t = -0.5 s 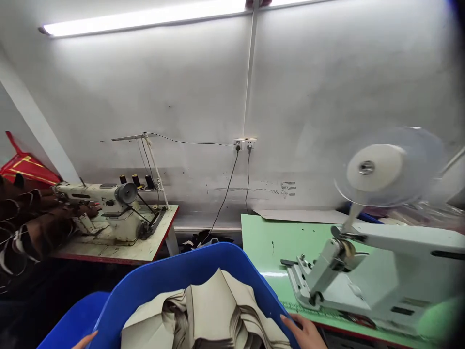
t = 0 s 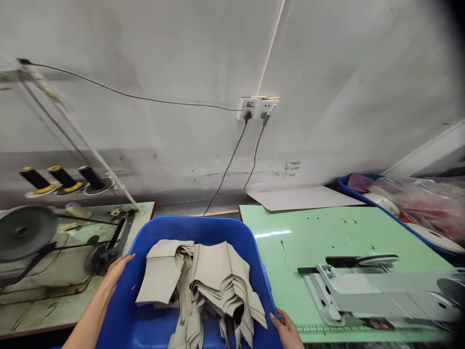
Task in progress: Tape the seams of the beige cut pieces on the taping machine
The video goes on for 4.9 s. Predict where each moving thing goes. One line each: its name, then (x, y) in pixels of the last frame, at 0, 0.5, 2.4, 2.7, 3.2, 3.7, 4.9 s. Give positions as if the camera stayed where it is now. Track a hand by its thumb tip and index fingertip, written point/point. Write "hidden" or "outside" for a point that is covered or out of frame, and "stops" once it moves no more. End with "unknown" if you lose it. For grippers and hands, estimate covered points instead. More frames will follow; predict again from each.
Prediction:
blue plastic tub: (190, 291) (193, 291) (251, 270) stops
stack of beige cut pieces: (203, 286) (202, 286) (236, 283) stops
beige seamed piece: hidden hidden outside outside outside (427, 307) (438, 303)
right hand: (270, 307)/(269, 305) (272, 314)/(271, 303) outside outside outside outside/(423, 278) outside

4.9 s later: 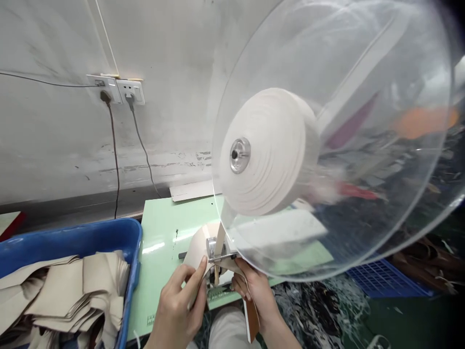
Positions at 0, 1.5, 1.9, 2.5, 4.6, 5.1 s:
beige seamed piece: (207, 252) (207, 241) (208, 244) (205, 247) (202, 249) (202, 249)
left hand: (196, 280)/(204, 256) (202, 205)/(210, 212) (201, 207)/(205, 216) (206, 215)/(204, 221) (92, 259)/(93, 252) unknown
right hand: (234, 254)/(240, 270) (195, 197)/(197, 201) (211, 191)/(215, 198) unknown

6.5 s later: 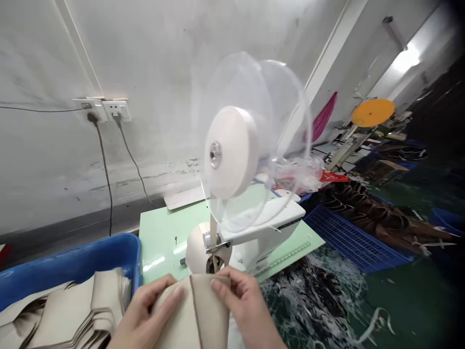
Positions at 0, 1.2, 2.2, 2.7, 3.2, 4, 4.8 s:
beige seamed piece: (201, 244) hidden (198, 227) (191, 217) (187, 217) (181, 233) (153, 235)
beige seamed piece: (195, 312) (202, 266) (194, 249) stops
left hand: (180, 295)/(173, 310) (200, 229)/(196, 241) (194, 211)/(196, 223) (190, 197)/(184, 209) (193, 193)/(187, 204) (157, 255)/(155, 264) (90, 288)/(96, 284)
right hand: (211, 280)/(210, 289) (224, 224)/(214, 227) (206, 218)/(193, 221) unknown

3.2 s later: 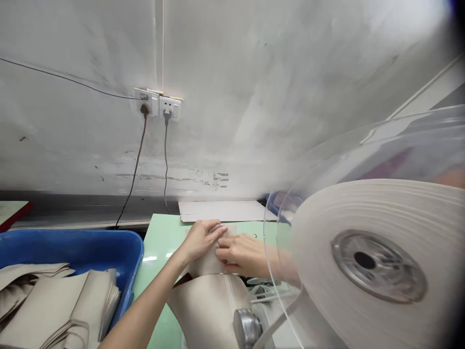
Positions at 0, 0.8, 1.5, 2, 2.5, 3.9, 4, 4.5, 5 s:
beige seamed piece: (211, 257) (195, 269) (162, 257) stops
beige seamed piece: (211, 308) (211, 308) (211, 308) (211, 308) (211, 308) (203, 261) (203, 257) (204, 258) (208, 253)
beige seamed piece: hidden hidden hidden hidden outside (218, 320) stops
left hand: (225, 227)/(214, 238) (160, 286)/(154, 294) (79, 286)/(87, 283) outside outside (210, 235)/(205, 243) (211, 234)/(206, 241) (211, 228)/(207, 237) (217, 223)/(212, 236)

